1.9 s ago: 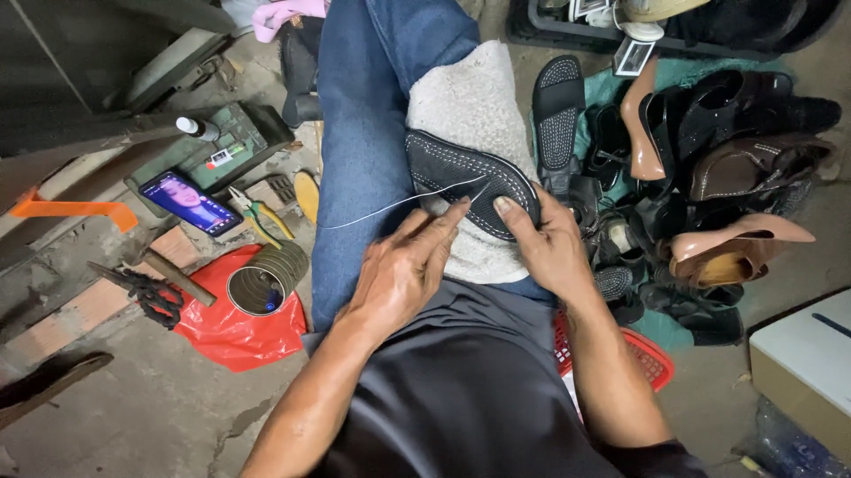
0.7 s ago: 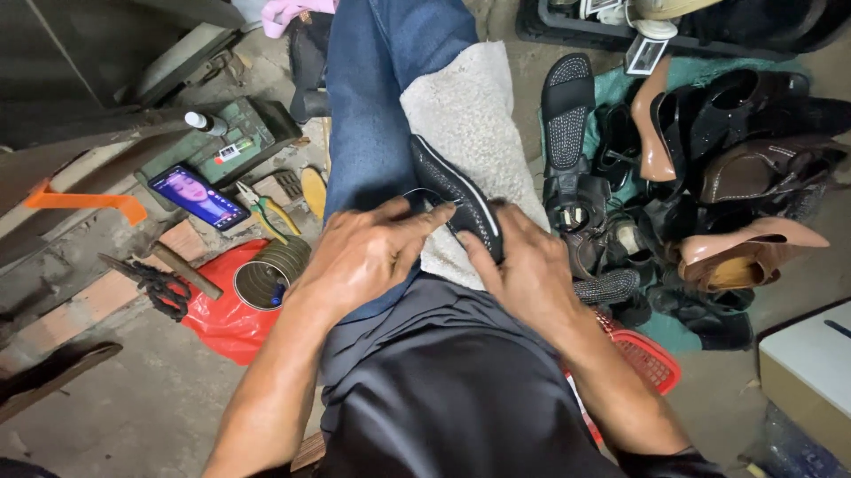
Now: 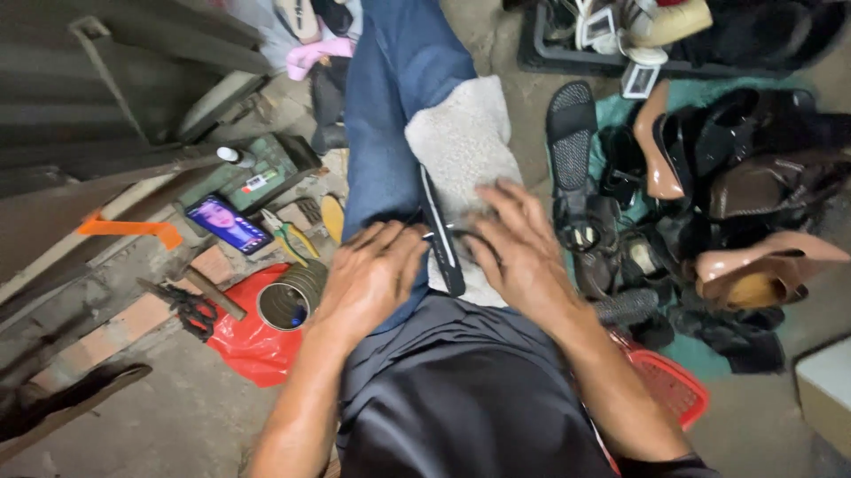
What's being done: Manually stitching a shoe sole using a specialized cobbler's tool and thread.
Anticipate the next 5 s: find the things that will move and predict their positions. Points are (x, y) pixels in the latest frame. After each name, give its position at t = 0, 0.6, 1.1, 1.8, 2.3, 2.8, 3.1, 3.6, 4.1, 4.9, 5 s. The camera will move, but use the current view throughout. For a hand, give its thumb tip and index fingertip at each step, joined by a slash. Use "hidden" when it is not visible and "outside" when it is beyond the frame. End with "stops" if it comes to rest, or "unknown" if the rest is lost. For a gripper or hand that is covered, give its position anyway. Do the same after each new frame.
black sandal with white stitching: (440, 231) (416, 237) (417, 236) (417, 236) (445, 227) (458, 221) (446, 227) (446, 227) (453, 224) (489, 209) (487, 211)
cobbler's stitching awl: (428, 235) (430, 233) (358, 246) (391, 241) (427, 260) (441, 244) (288, 291) (350, 283) (428, 272) (471, 216) (483, 219)
white thread: (456, 231) (458, 226) (395, 235) (425, 223) (399, 230) (451, 228) (384, 246) (410, 228) stops
left hand: (421, 247)/(423, 247) (423, 236)/(420, 247) (398, 259)/(361, 262) (410, 246)/(395, 224) (430, 279)/(424, 292) (439, 268)/(439, 266) (299, 299)/(299, 299) (385, 255)/(374, 221) (425, 264)/(437, 249) (452, 252)/(466, 219) (460, 256)/(475, 226)
right hand: (474, 234)/(472, 221) (475, 241)/(459, 218) (480, 246)/(465, 214) (475, 291)/(477, 254) (445, 269)/(474, 255) (459, 259)/(496, 261) (514, 241)/(529, 246) (465, 239)/(468, 224) (451, 298)/(466, 235) (509, 236)/(517, 238) (509, 237)/(515, 237)

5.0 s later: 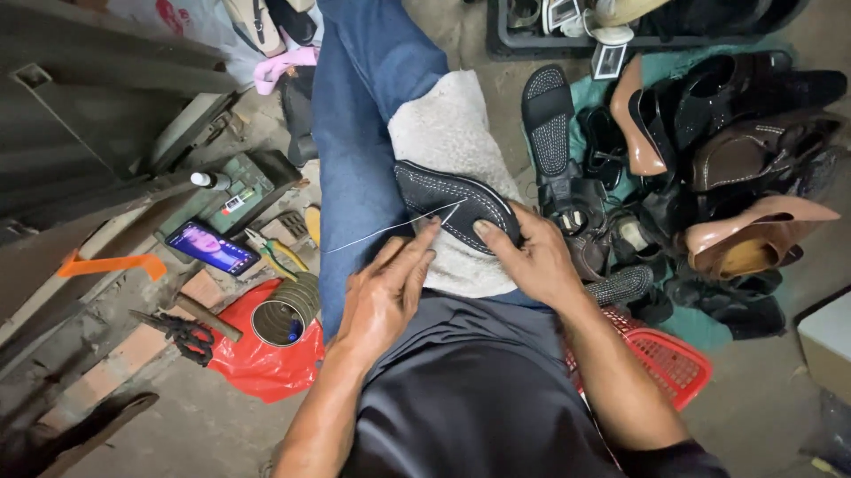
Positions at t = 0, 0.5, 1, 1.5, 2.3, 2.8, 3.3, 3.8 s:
black sandal with white stitching: (456, 206) (454, 208) (451, 207) (434, 221) (412, 264) (423, 314) (400, 306) (384, 275)
cobbler's stitching awl: (445, 216) (452, 218) (450, 219) (434, 233) (384, 291) hidden hidden hidden
white thread: (395, 226) (395, 226) (395, 226) (395, 226) (374, 202) (450, 236) (414, 215) (400, 198)
left hand: (428, 257)/(439, 225) (431, 251)/(453, 225) (422, 256)/(450, 233) (410, 260)/(440, 242) (378, 306)/(383, 290) (386, 360)/(390, 345) (366, 356)/(368, 343) (351, 322)/(350, 315)
right hand: (477, 231)/(484, 230) (477, 233)/(477, 231) (473, 237)/(479, 240) (443, 265)/(459, 248) (457, 325)/(444, 321) (443, 356)/(434, 332) (437, 338)/(420, 297) (440, 314)/(420, 290)

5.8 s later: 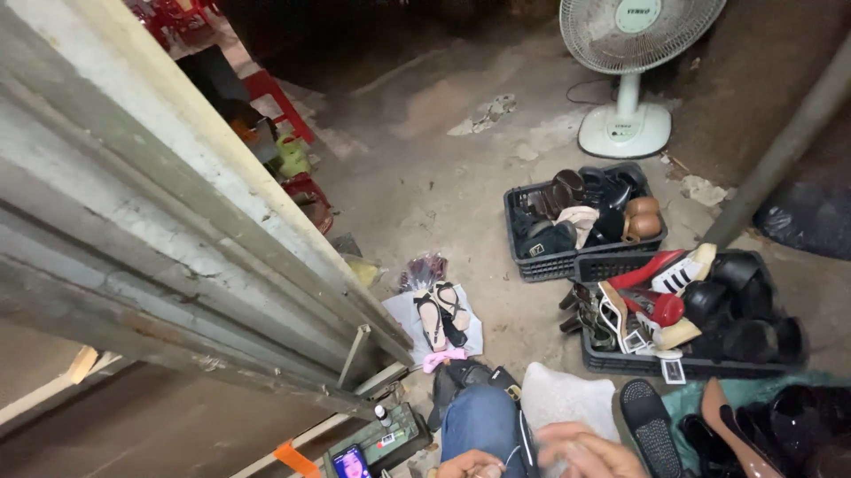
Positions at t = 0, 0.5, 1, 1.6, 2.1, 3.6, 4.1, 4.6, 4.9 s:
black sandal with white stitching: hidden (525, 443) (538, 447) (536, 449) (520, 456) (524, 448) (550, 441) (550, 446) (551, 448)
cobbler's stitching awl: hidden hidden hidden (491, 474) (504, 467) (517, 452) (537, 443) (562, 443) (562, 445)
white thread: hidden hidden (508, 452) (508, 442) (495, 433) (539, 409) stops
right hand: (571, 450)/(548, 445) (528, 465)/(532, 442) (547, 470)/(554, 471) (537, 476)/(560, 476) (629, 458)/(638, 445) outside (592, 468)/(604, 475) (584, 471)/(600, 475) (584, 473)/(599, 477)

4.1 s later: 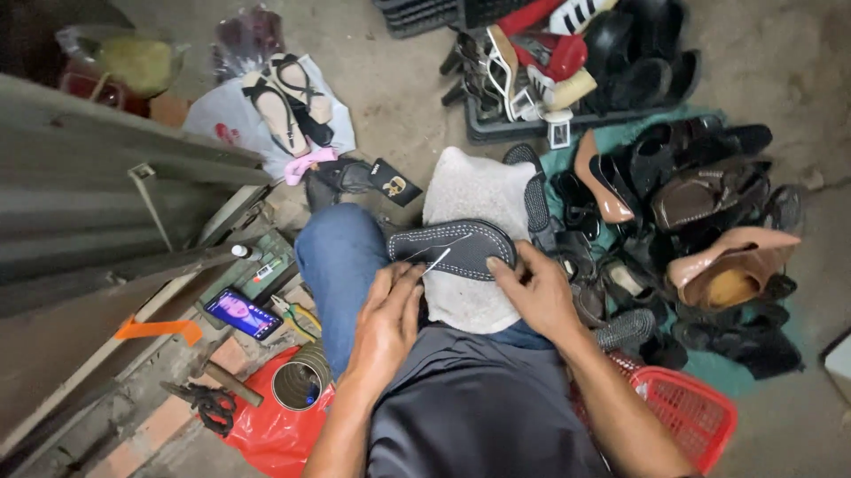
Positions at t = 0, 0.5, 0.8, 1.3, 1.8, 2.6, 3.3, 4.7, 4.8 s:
black sandal with white stitching: (452, 248) (452, 254) (452, 256) (453, 270) (436, 283) (418, 280) (414, 278) (429, 257) (429, 256)
cobbler's stitching awl: (436, 260) (463, 257) (463, 259) hidden hidden hidden (390, 278) (413, 296) (412, 287)
white thread: (432, 248) (432, 248) (432, 248) hidden hidden (427, 299) (424, 281) (327, 295) (393, 276)
left hand: (417, 290)/(427, 270) (447, 288)/(464, 267) (447, 290)/(464, 270) (411, 306)/(433, 278) (394, 306)/(420, 281) (395, 284)/(392, 286) (403, 287)/(369, 286) (421, 297)/(414, 310) (414, 286)/(407, 306)
right hand: (493, 269)/(504, 273) (485, 274)/(500, 274) (484, 276)/(499, 276) (461, 292)/(468, 271) (435, 308)/(446, 285) (442, 283)/(431, 284) (448, 277)/(433, 243) (436, 273)/(452, 271) (438, 271)/(454, 270)

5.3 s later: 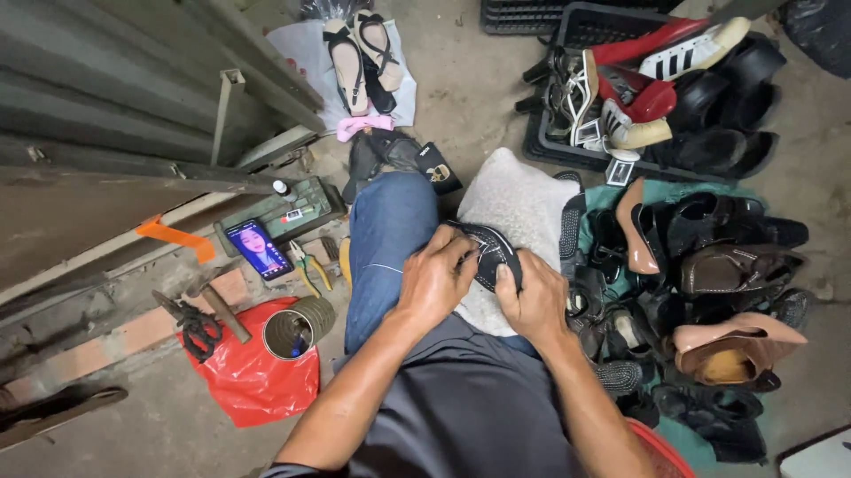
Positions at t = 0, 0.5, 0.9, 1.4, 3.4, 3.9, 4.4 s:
black sandal with white stitching: (488, 254) (484, 256) (462, 265) (465, 262) (487, 256) (488, 255) (494, 262)
cobbler's stitching awl: (465, 259) (357, 292) (214, 297) (440, 274) hidden hidden (428, 257)
white thread: (476, 250) (442, 251) (393, 264) (464, 249) stops
left hand: (474, 259)/(475, 250) (369, 303)/(372, 312) (234, 304)/(237, 302) (444, 280)/(450, 259) unknown
right hand: (499, 267)/(509, 273) (500, 266)/(513, 278) (561, 257)/(564, 264) (496, 256)/(494, 268) (507, 267)/(515, 271) (505, 265)/(516, 268) (516, 269)/(529, 266)

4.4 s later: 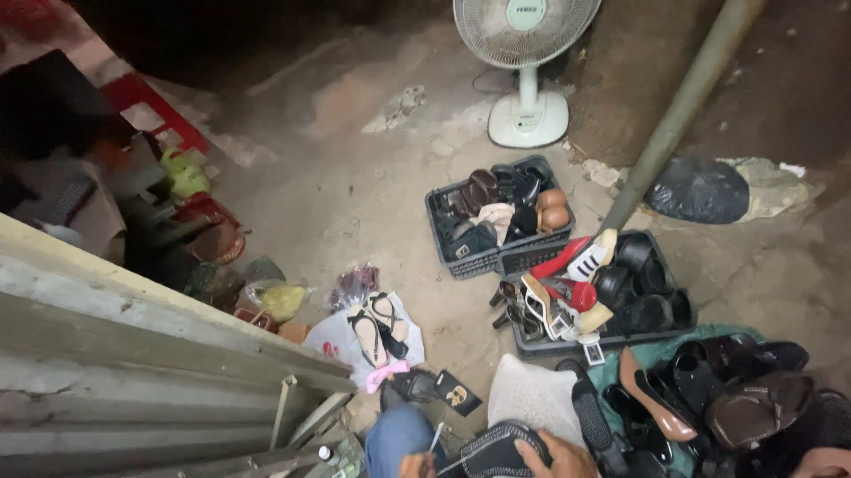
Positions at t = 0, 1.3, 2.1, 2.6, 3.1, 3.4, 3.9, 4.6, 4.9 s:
black sandal with white stitching: (504, 451) (508, 445) (500, 443) (482, 448) (470, 458) (469, 458) (470, 458) (461, 452) (462, 457)
cobbler's stitching awl: (447, 467) (508, 450) (492, 451) (470, 451) (456, 460) (457, 459) (459, 461) outside (446, 470)
white thread: (436, 438) (436, 438) (436, 438) (457, 442) (478, 445) (475, 443) (474, 449) (436, 453) (448, 461)
left hand: (437, 472)/(439, 457) (496, 476)/(510, 459) outside/(492, 461) (452, 465)/(472, 455) (453, 466)/(457, 463) (455, 462)/(456, 469) (459, 466)/(459, 465) outside (451, 475)/(450, 471)
right hand: (522, 452)/(535, 444) (530, 459)/(542, 468) (504, 463)/(522, 467) (476, 471)/(491, 467) (488, 451)/(487, 448) (498, 456)/(491, 467) (486, 464)/(472, 448) (500, 449)/(491, 470) outside/(457, 436)

